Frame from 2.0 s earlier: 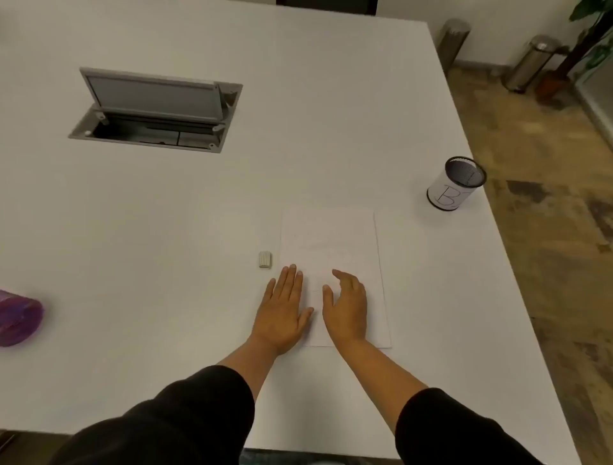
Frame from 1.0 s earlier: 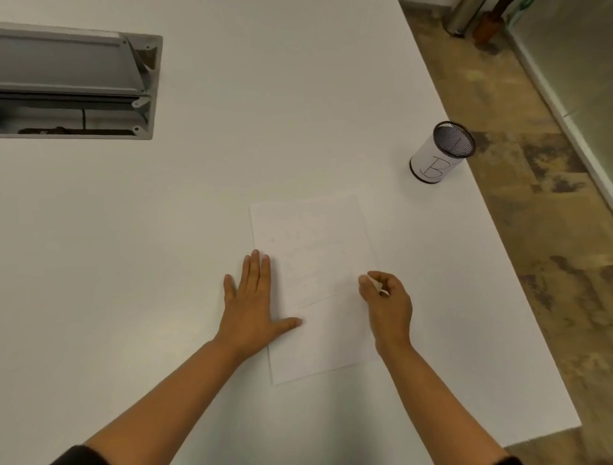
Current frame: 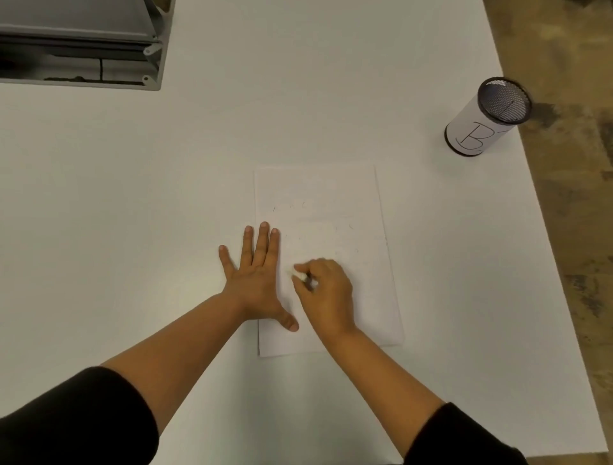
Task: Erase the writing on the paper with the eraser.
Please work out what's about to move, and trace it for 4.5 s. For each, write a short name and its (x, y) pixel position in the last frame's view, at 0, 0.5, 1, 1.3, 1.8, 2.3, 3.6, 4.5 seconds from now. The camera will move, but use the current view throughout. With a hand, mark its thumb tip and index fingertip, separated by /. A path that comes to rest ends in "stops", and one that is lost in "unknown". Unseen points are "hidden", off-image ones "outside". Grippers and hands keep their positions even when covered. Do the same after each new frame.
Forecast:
small white eraser: (299, 275) (304, 297) (294, 275) (301, 286) (309, 285) (314, 267) (309, 249) (292, 242)
right hand: (295, 276)/(298, 269) (294, 297)/(298, 287) (289, 275)/(293, 267) (295, 290)/(299, 281) (304, 289)/(307, 281) (309, 262)/(314, 259) (305, 250)/(307, 244) (288, 237)/(290, 232)

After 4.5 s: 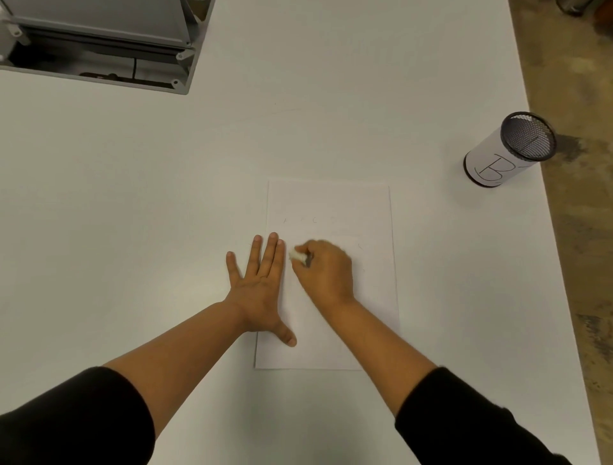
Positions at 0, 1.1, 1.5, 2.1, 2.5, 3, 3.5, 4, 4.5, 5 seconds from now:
small white eraser: (299, 257) (316, 233) (296, 243) (326, 261) (331, 259) (324, 276) (363, 251) (369, 256) (376, 272) (374, 248)
left hand: (300, 343)/(278, 240) (297, 314)/(274, 217) stops
right hand: (296, 251)/(298, 246) (309, 237)/(316, 228) (291, 241)/(294, 238) (329, 264)/(326, 263) (333, 263)/(331, 262) (326, 273)/(329, 270) (359, 254)/(364, 255) (364, 267)/(364, 267) (372, 273)/(368, 265) (357, 238)/(366, 259)

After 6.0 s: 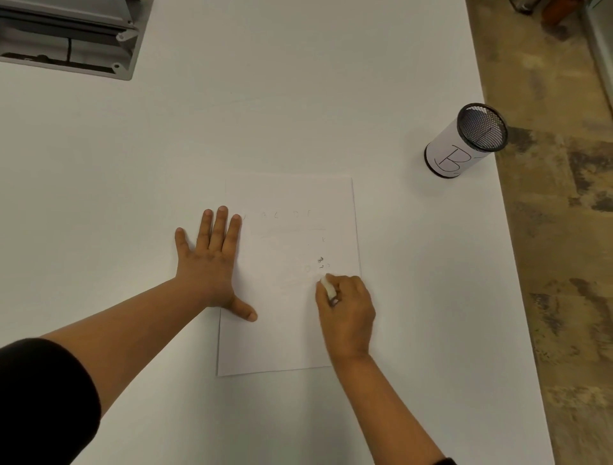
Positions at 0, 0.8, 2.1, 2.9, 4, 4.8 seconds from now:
small white eraser: (329, 288) (331, 289) (328, 277) (317, 264) (279, 302) (289, 308)
right hand: (318, 286)/(323, 282) (322, 284)/(327, 282) (324, 274)/(330, 271) (314, 259)/(319, 255) (279, 291)/(283, 282) (288, 294)/(293, 288)

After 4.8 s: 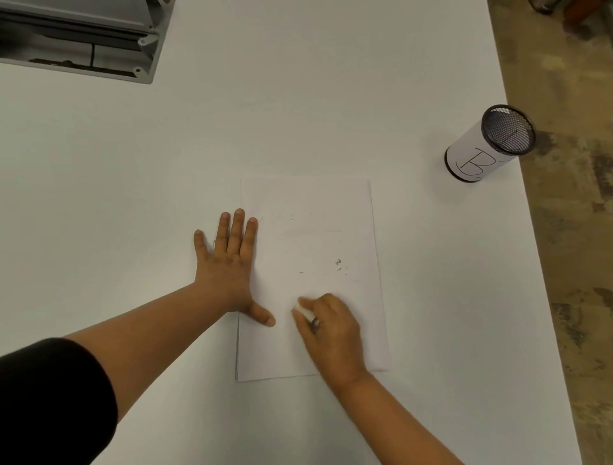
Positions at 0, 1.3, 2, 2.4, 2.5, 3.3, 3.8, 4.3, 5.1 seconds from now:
small white eraser: (306, 313) (269, 249) (335, 224) (350, 228) (304, 243) (345, 235) (268, 230) (270, 223) (265, 214)
left hand: (279, 319)/(245, 214) (276, 281)/(249, 190) stops
right hand: (304, 299)/(309, 292) (270, 247)/(272, 238) (322, 228)/(324, 226) (340, 229)/(342, 231) (303, 242)/(306, 238) (342, 232)/(346, 235) (276, 224)/(278, 222) (268, 220)/(270, 217) (263, 212)/(266, 206)

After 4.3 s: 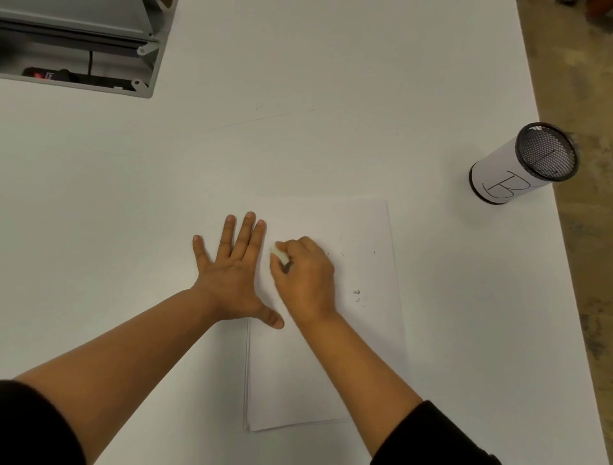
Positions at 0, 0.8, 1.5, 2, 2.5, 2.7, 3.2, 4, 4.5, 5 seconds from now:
small white eraser: (280, 254) (273, 244) (276, 248) (291, 234) (301, 250) (305, 246) (322, 228) (340, 227) (353, 231) (354, 229)
left hand: (288, 325)/(258, 219) (287, 324)/(259, 219) (288, 324)/(258, 219) (288, 328)/(259, 219) (288, 328)/(258, 219) (287, 327)/(258, 219) (288, 327)/(259, 219) (289, 328)/(258, 219) (288, 327)/(257, 219) (293, 312)/(250, 218)
right hand: (277, 252)/(279, 247) (272, 242)/(275, 236) (272, 244)/(276, 237) (288, 232)/(291, 227) (294, 257)/(297, 253) (305, 238)/(310, 238) (323, 225)/(327, 232) (342, 224)/(343, 230) (351, 227)/(353, 231) (352, 229)/(352, 231)

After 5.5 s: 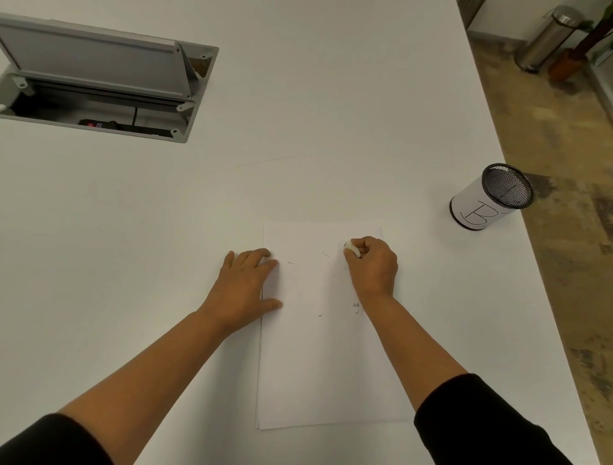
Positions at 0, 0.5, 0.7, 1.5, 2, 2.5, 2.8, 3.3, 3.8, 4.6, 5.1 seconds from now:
small white eraser: (352, 249) (297, 289) (296, 270) (296, 272) (308, 294) (317, 278) (330, 271) (313, 289) (331, 286) (304, 265) (319, 261)
left hand: (285, 296)/(278, 253) (288, 322)/(273, 249) (287, 324)/(275, 251) (287, 320)/(273, 250) (290, 317)/(276, 239) (308, 327)/(288, 239) stops
right hand: (350, 247)/(351, 246) (289, 290)/(292, 280) (290, 269)/(294, 262) (288, 272)/(294, 266) (300, 292)/(306, 288) (311, 276)/(314, 271) (319, 275)/(322, 267) (309, 287)/(312, 278) (340, 284)/(339, 283) (304, 261)/(306, 256) (317, 261)/(320, 255)

